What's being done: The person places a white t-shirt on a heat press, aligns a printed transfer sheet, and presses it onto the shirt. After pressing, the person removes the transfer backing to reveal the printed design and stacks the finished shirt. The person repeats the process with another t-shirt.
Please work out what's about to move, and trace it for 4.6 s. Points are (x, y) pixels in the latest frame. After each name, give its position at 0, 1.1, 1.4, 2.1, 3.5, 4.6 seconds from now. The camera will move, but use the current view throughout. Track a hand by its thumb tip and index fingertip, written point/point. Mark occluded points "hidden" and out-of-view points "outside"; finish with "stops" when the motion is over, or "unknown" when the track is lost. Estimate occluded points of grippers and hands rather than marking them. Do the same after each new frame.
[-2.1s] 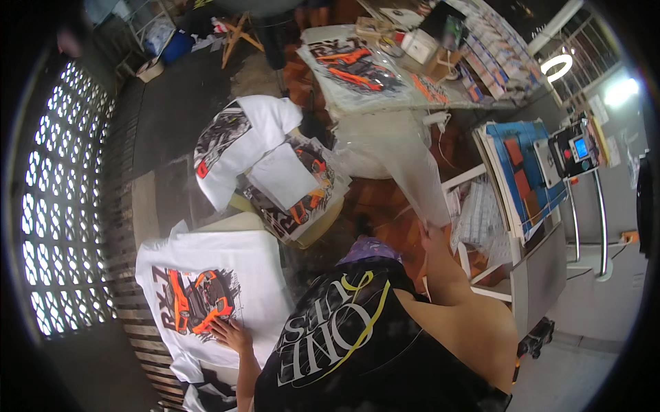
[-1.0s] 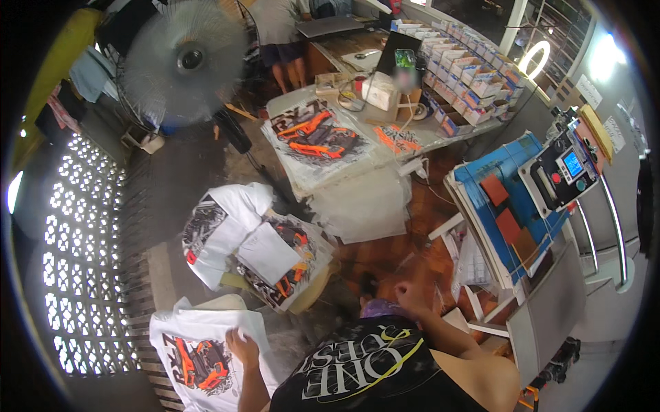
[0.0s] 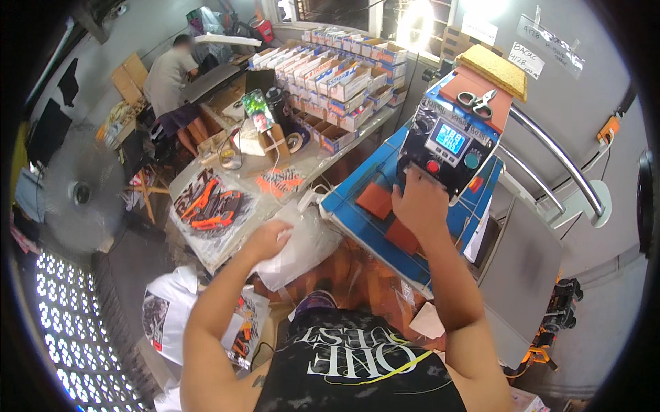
heat press head with blue platen: (433, 170) (445, 176) (452, 175) (450, 173) (451, 160) (528, 228)
left hand: (287, 237)/(289, 229) (355, 68)/(355, 67) (366, 72)/(364, 71) (358, 76)/(360, 74) (220, 372)/(222, 373) (238, 367)/(234, 362)
right hand: (399, 185)/(412, 176) (424, 205)/(425, 206) (427, 209)/(425, 213) (427, 208)/(426, 213) (430, 191)/(442, 163) (523, 262)/(540, 257)

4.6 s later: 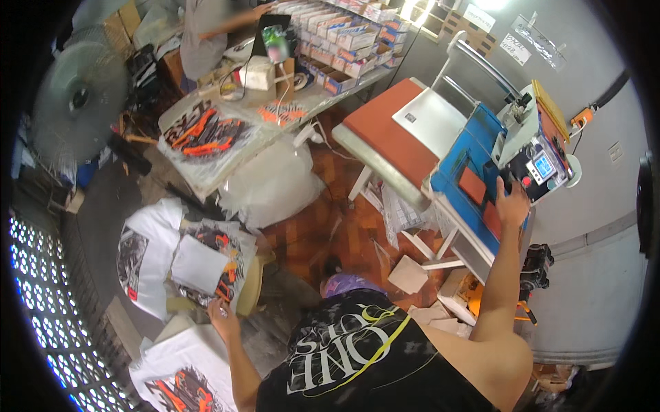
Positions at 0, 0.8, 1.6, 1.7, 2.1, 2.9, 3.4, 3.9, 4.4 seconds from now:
heat press head with blue platen: (500, 170) (511, 182) (517, 179) stops
white t-shirt with VeilSide logo: (433, 122) (433, 114) (429, 72) (412, 85) (394, 129) (427, 157) (421, 223) (375, 147) (400, 114)
left hand: (226, 307)/(221, 301) (384, 119)/(381, 117) (366, 58)/(359, 65) (354, 82)/(350, 87) (374, 102)/(376, 114) (437, 155)/(466, 141) (402, 160)/(404, 146) (343, 106)/(346, 100) (346, 90)/(344, 88)
right hand: (500, 182)/(513, 182) (507, 211)/(514, 212) (458, 163)/(449, 152) (434, 146)/(433, 140) (445, 147)/(453, 145) (464, 150)/(462, 131) (509, 275)/(514, 262) (463, 221)/(462, 223) (453, 208)/(456, 209)

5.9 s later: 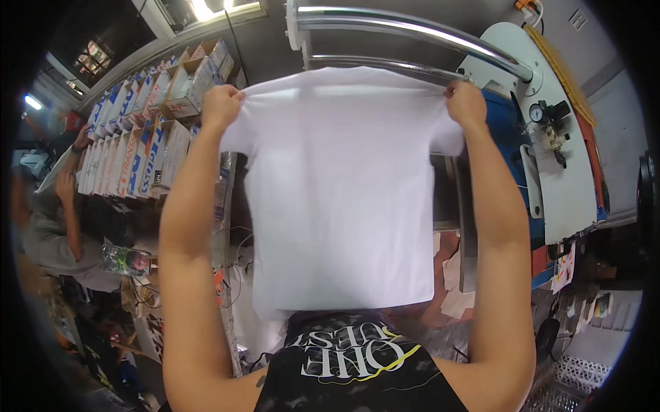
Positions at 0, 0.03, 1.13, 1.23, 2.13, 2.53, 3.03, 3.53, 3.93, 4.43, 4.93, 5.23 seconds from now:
white t-shirt with VeilSide logo: (342, 191) (343, 192) (341, 195) (341, 198) (339, 199) (344, 203) (345, 203) (342, 216) (339, 217) (342, 200) (343, 189) (341, 185)
left hand: (242, 92)/(236, 95) (247, 95)/(242, 99) (280, 239)/(266, 216) (268, 252)/(259, 241) (252, 269)/(257, 270) (249, 270)/(255, 269) (256, 269)/(260, 269) (244, 276)/(250, 276) (251, 277)/(256, 276) (271, 261)/(280, 270) (269, 119)/(282, 123) (254, 120)/(258, 126)
right hand: (450, 92)/(452, 90) (445, 94)/(447, 93) (414, 227)/(425, 217) (422, 247)/(421, 245) (431, 264)/(427, 265) (430, 267)/(424, 267) (418, 198)/(426, 194) (433, 264)/(427, 267) (440, 264)/(437, 265) (427, 259)/(415, 264) (416, 125)/(406, 130) (427, 124)/(420, 129)

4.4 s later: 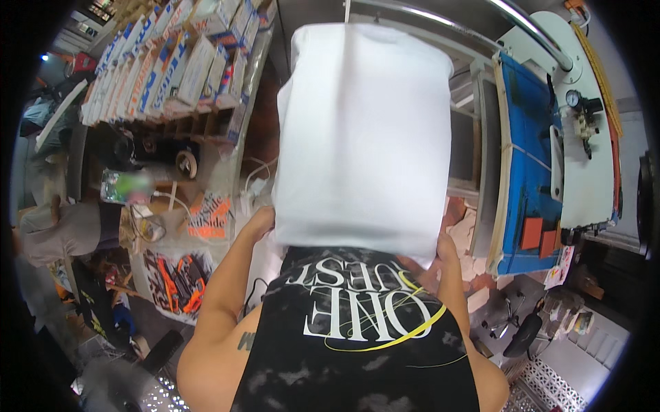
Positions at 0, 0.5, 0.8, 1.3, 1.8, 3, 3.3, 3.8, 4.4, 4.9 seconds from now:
left hand: (280, 199)/(289, 210) (298, 53)/(310, 60) (280, 54)/(284, 60) (287, 58)/(291, 65) (372, 65)/(376, 55) (301, 68)/(307, 73) (279, 136)/(288, 139) (265, 198)/(270, 199) (254, 194)/(263, 192) (278, 201)/(280, 201)
right hand: (439, 220)/(427, 223) (448, 86)/(437, 88) (459, 87)/(450, 90) (456, 89)/(450, 95) (378, 71)/(383, 59) (445, 90)/(440, 95) (448, 170)/(437, 179) (446, 225)/(440, 221) (449, 225)/(442, 222) (440, 220)/(438, 210)

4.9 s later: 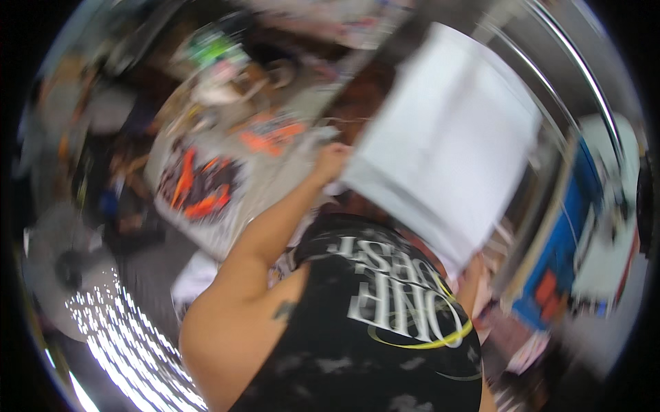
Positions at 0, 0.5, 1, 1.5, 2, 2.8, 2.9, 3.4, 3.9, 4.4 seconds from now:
orange car print transfer sheet: (199, 185) (195, 184) (194, 183) (194, 182) (193, 182) (167, 220) (211, 219) (560, 178) (470, 163) (458, 160)
left hand: (347, 153)/(348, 155) (250, 175)/(241, 173) (257, 164)/(243, 161) (254, 165)/(244, 162) (249, 166)/(247, 166) (168, 173)/(169, 171) (198, 168)/(201, 161) (568, 252)/(591, 261) (430, 94)/(423, 83) (417, 90)/(408, 75)
right hand: (471, 247)/(471, 239) (468, 168)/(481, 158) (454, 167)/(468, 155) (453, 166)/(467, 155) (453, 166)/(467, 155) (414, 178)/(420, 159) (374, 216)/(379, 169) (454, 184)/(452, 178) (485, 173)/(483, 168) (487, 177)/(490, 175)

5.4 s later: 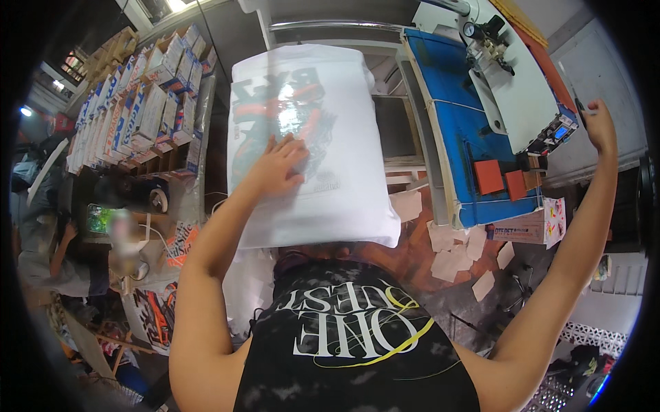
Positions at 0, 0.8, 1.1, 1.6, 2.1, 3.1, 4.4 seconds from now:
orange car print transfer sheet: (284, 129) (276, 152) (275, 152) (275, 154) (272, 182) (265, 192) (259, 207)
black-handled scissors: (580, 105) (335, 246) (333, 245) (332, 248) (335, 230) (349, 205) (336, 194)
left hand: (304, 180)/(307, 153) (305, 214)/(312, 210) (306, 216)/(314, 211) (313, 217)/(322, 209) (319, 235)/(326, 226) (286, 237)/(292, 232) (274, 263)/(281, 260)
right hand: (582, 109)/(587, 103) (329, 261)/(332, 249) (325, 253)/(330, 243) (325, 254)/(331, 244) (335, 225)/(332, 219) (350, 209)/(346, 210) (332, 197)/(333, 200)

